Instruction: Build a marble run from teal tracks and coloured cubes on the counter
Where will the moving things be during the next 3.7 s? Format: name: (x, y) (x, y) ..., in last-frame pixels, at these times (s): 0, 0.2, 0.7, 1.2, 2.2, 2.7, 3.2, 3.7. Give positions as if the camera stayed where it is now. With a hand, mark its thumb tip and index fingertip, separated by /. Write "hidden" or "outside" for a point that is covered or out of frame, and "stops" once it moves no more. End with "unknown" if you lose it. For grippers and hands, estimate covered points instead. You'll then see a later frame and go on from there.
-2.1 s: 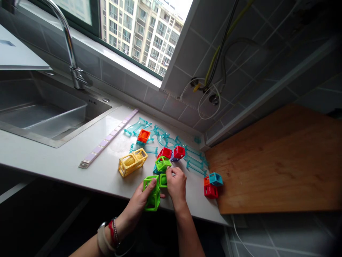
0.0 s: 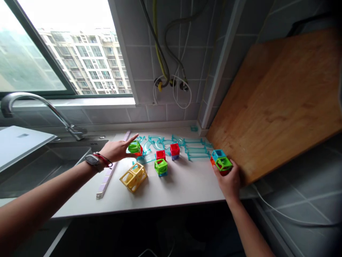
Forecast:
green cube: hidden hidden (135, 183) (190, 168) (211, 145) (184, 133) (175, 142) (175, 142)
left hand: (138, 155)/(135, 136) (128, 155)/(125, 134) (142, 191)/(149, 178) (194, 174)/(204, 165) (206, 144)/(220, 141) (186, 138)/(193, 131) (173, 144)/(174, 132) (130, 182)/(126, 163)
right hand: (215, 167)/(231, 160) (215, 167)/(230, 160) (216, 165)/(225, 165) (216, 166)/(226, 162) (216, 166)/(225, 162) (216, 165)/(224, 162) (216, 166)/(225, 162) (220, 171)/(240, 164)

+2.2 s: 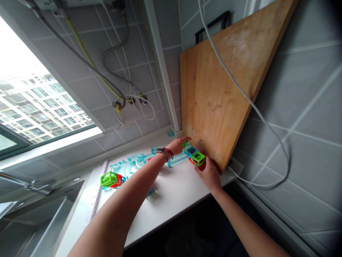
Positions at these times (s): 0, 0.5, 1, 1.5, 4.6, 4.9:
green cube: (186, 146) (158, 145) (150, 157) stops
yellow cube: (115, 218) (115, 218) (115, 218) (115, 218) (152, 197) (153, 203)
yellow cube: (116, 209) (116, 209) (116, 209) (116, 209) outside (154, 248)
yellow cube: (108, 224) (108, 224) (108, 224) (108, 224) outside outside
left hand: (180, 147)/(191, 140) (160, 149)/(165, 140) (146, 161)/(146, 149) (109, 222)/(102, 202) outside/(165, 251) (145, 247)/(148, 231)
right hand: (195, 165)/(202, 157) (195, 164)/(201, 158) (194, 165)/(202, 157) (196, 170)/(210, 156) (149, 207)/(158, 185) (153, 209)/(157, 193)

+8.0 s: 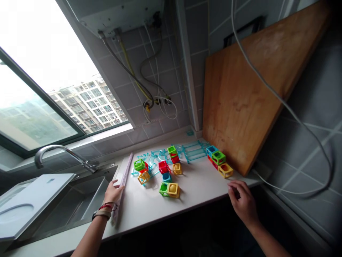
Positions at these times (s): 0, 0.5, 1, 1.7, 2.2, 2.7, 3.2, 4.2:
lilac snake twist puzzle: (122, 187) (109, 229) outside hidden (179, 171) (183, 154) (188, 149) (186, 149)
left hand: (123, 183)/(120, 181) outside/(114, 247) outside outside/(203, 197) (211, 183)/(196, 167) (195, 160)/(195, 163) (191, 155)/(194, 164) (191, 158)/(187, 164)
right hand: (230, 189)/(228, 186) (227, 193)/(228, 188) (244, 238)/(227, 249) (207, 193)/(207, 217) (184, 146)/(186, 159) (195, 143)/(189, 151) (189, 151)/(196, 158) (188, 151)/(196, 161)

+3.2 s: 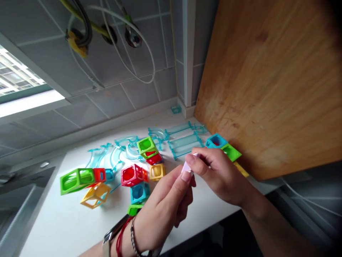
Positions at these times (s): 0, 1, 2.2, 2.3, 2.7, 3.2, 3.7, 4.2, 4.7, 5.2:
lilac snake twist puzzle: (186, 173) (181, 177) (177, 204) (180, 203) (174, 202) (182, 196) (185, 193) (183, 179) (177, 193) (185, 179)
left hand: (189, 172)/(194, 189) (191, 189)/(179, 200) (180, 175)/(202, 203) (183, 173)/(201, 197) (155, 173)/(168, 241) (186, 176)/(194, 178) (177, 178)/(194, 203) (194, 187)/(189, 191) (182, 175)/(185, 200) (192, 181)/(190, 208)
right hand: (183, 161)/(198, 175) (183, 170)/(198, 185) (198, 155)/(202, 182) (197, 149)/(203, 175) (191, 177)/(191, 193) (197, 155)/(200, 172) (193, 172)/(188, 170) (193, 161)/(207, 184) (194, 164)/(198, 185) (190, 171)/(192, 177)

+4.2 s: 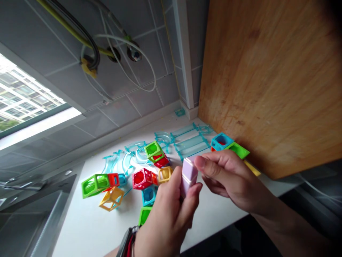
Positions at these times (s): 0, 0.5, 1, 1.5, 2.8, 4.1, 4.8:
lilac snake twist puzzle: (188, 180) (183, 193) (189, 180) (182, 197) (181, 203) (177, 200) (193, 178)
left hand: (199, 187)/(195, 191) (186, 176)/(191, 200) (196, 181)/(197, 207) (180, 171)/(193, 186) (183, 162)/(194, 171) (188, 171)/(199, 180) (200, 181)/(206, 195)
right hand: (195, 162)/(212, 184) (196, 165)/(203, 185) (192, 172)/(196, 177) (196, 159)/(194, 167) (183, 167)/(185, 167) (192, 157)/(191, 162) (192, 166)/(196, 173)

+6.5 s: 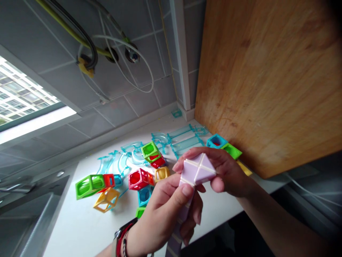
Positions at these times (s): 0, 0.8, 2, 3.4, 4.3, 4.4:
lilac snake twist puzzle: (186, 200) (180, 188) (181, 203) (189, 201) (204, 219) (204, 224)
left hand: (188, 184)/(202, 195) (188, 180)/(191, 189) (181, 174)/(199, 185) (188, 184)/(194, 181) (215, 219)/(218, 220) (213, 218)/(223, 229)
right hand: (221, 195)/(189, 158) (184, 186)/(182, 150) (191, 169)/(183, 150) (193, 176)/(191, 158) (217, 198)/(205, 189) (216, 191)/(200, 188)

